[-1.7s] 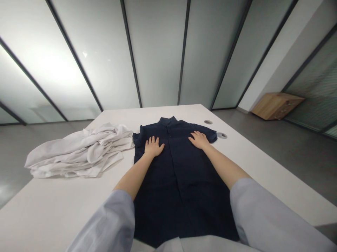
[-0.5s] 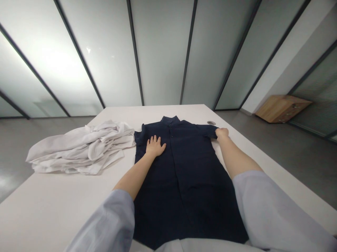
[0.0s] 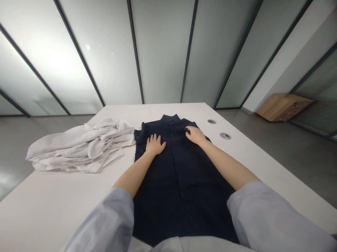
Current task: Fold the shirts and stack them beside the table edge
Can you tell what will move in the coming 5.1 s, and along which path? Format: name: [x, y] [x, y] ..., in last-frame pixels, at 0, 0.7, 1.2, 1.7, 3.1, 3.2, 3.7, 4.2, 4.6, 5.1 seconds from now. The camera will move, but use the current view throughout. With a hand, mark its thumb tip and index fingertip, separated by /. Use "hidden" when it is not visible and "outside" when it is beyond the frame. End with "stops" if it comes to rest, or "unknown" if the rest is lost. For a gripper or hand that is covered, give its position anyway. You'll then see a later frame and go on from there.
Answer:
left hand: [165, 142]/[159, 136] [165, 143]/[159, 136] [165, 143]/[159, 136] [163, 145]/[159, 139] [140, 136]/[138, 133] [140, 136]/[140, 136] [146, 141]/[140, 133] [138, 135]/[135, 131] [142, 133]/[140, 124] [159, 141]/[157, 134]
right hand: [188, 131]/[186, 128] [189, 132]/[192, 129] [184, 134]/[186, 128] [176, 142]/[177, 137] [176, 143]/[176, 138] unknown

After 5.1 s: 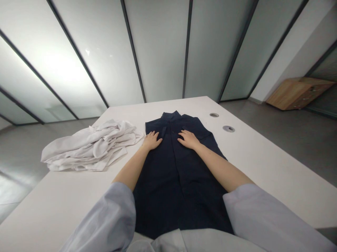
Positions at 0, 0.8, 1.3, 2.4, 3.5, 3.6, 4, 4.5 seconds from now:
left hand: [160, 138]/[158, 132] [159, 138]/[155, 134] [159, 131]/[157, 128] [156, 130]/[155, 128] [155, 129]/[154, 126] [156, 128]/[154, 123] [160, 130]/[155, 125] [167, 142]/[160, 136]
right hand: [177, 139]/[178, 134] [183, 137]/[186, 131] [185, 128]/[184, 125] [187, 125]/[184, 123] [187, 125]/[185, 123] [185, 125]/[184, 121] [182, 126]/[186, 123] [178, 139]/[182, 133]

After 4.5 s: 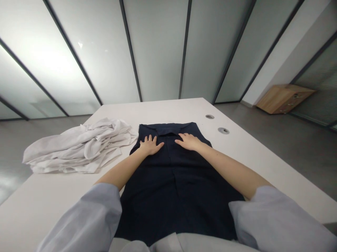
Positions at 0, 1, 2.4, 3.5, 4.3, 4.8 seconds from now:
navy short-sleeved shirt: [174, 175] [173, 162] [172, 149] [172, 149] [171, 148] [170, 146]
left hand: [163, 142]/[156, 136] [165, 139]/[157, 132] [155, 149]/[151, 147] [153, 150]/[151, 147] [151, 151]/[152, 147] [168, 164]/[167, 156]
right hand: [175, 140]/[178, 135] [173, 133]/[177, 127] [182, 147]/[181, 141] [174, 158]/[178, 160] [183, 152]/[181, 151] [176, 162]/[177, 160]

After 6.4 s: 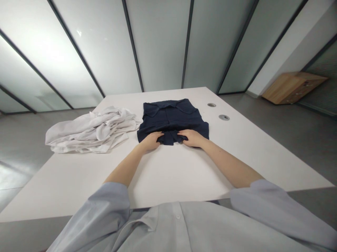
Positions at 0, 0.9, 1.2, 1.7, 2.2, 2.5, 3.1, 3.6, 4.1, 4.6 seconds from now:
navy short-sleeved shirt: [172, 122] [171, 114] [173, 124] [171, 127] [174, 140] [174, 129] [172, 133] [172, 122] stops
left hand: [158, 142]/[164, 134] [151, 117]/[154, 118] [153, 122]/[158, 122] [156, 124]/[156, 123] [150, 128]/[155, 130] [152, 110]/[154, 108] [161, 133]/[157, 130] [162, 123]/[158, 119] [163, 132]/[161, 128] [166, 133]/[162, 127]
right hand: [183, 141]/[176, 136] [198, 114]/[193, 114] [194, 116]/[188, 116] [184, 121]/[180, 120] [195, 125]/[193, 126] [190, 110]/[188, 110] [179, 130]/[181, 124] [179, 120]/[181, 116] [179, 131]/[181, 126] [179, 130]/[178, 125]

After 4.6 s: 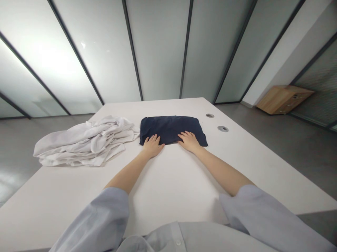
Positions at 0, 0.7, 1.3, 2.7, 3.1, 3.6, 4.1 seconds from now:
navy short-sleeved shirt: [172, 130] [171, 130] [171, 128] [171, 130] [171, 130] [172, 132] [171, 142]
left hand: [164, 144]/[160, 137] [146, 137]/[139, 138] [141, 131]/[140, 133] [155, 141]/[152, 135] [155, 142]/[151, 135] [156, 141]/[152, 137] [167, 135]/[164, 129]
right hand: [178, 141]/[177, 135] [202, 128]/[203, 130] [203, 129]/[202, 132] [181, 138]/[183, 134] [187, 138]/[190, 132] [181, 136]/[184, 137] [175, 131]/[175, 128]

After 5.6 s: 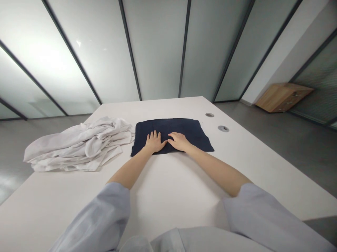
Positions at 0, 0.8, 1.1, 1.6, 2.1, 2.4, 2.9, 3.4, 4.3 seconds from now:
navy short-sleeved shirt: [171, 136] [170, 136] [169, 139] [169, 140] [175, 141] [174, 141] [174, 142] [175, 142] [175, 147]
left hand: [167, 141]/[159, 133] [152, 143]/[147, 136] [162, 147]/[157, 145] [161, 141]/[155, 134] [173, 150]/[166, 146] [152, 133]/[149, 132] [155, 136]/[153, 135] [155, 127]/[155, 128] [156, 135]/[158, 131]
right hand: [168, 139]/[167, 136] [185, 139]/[188, 131] [188, 130]/[192, 123] [173, 139]/[176, 132] [184, 131]/[190, 125] [189, 131]/[193, 131] [191, 131]/[192, 129] [191, 132]/[189, 127] [192, 133]/[188, 131]

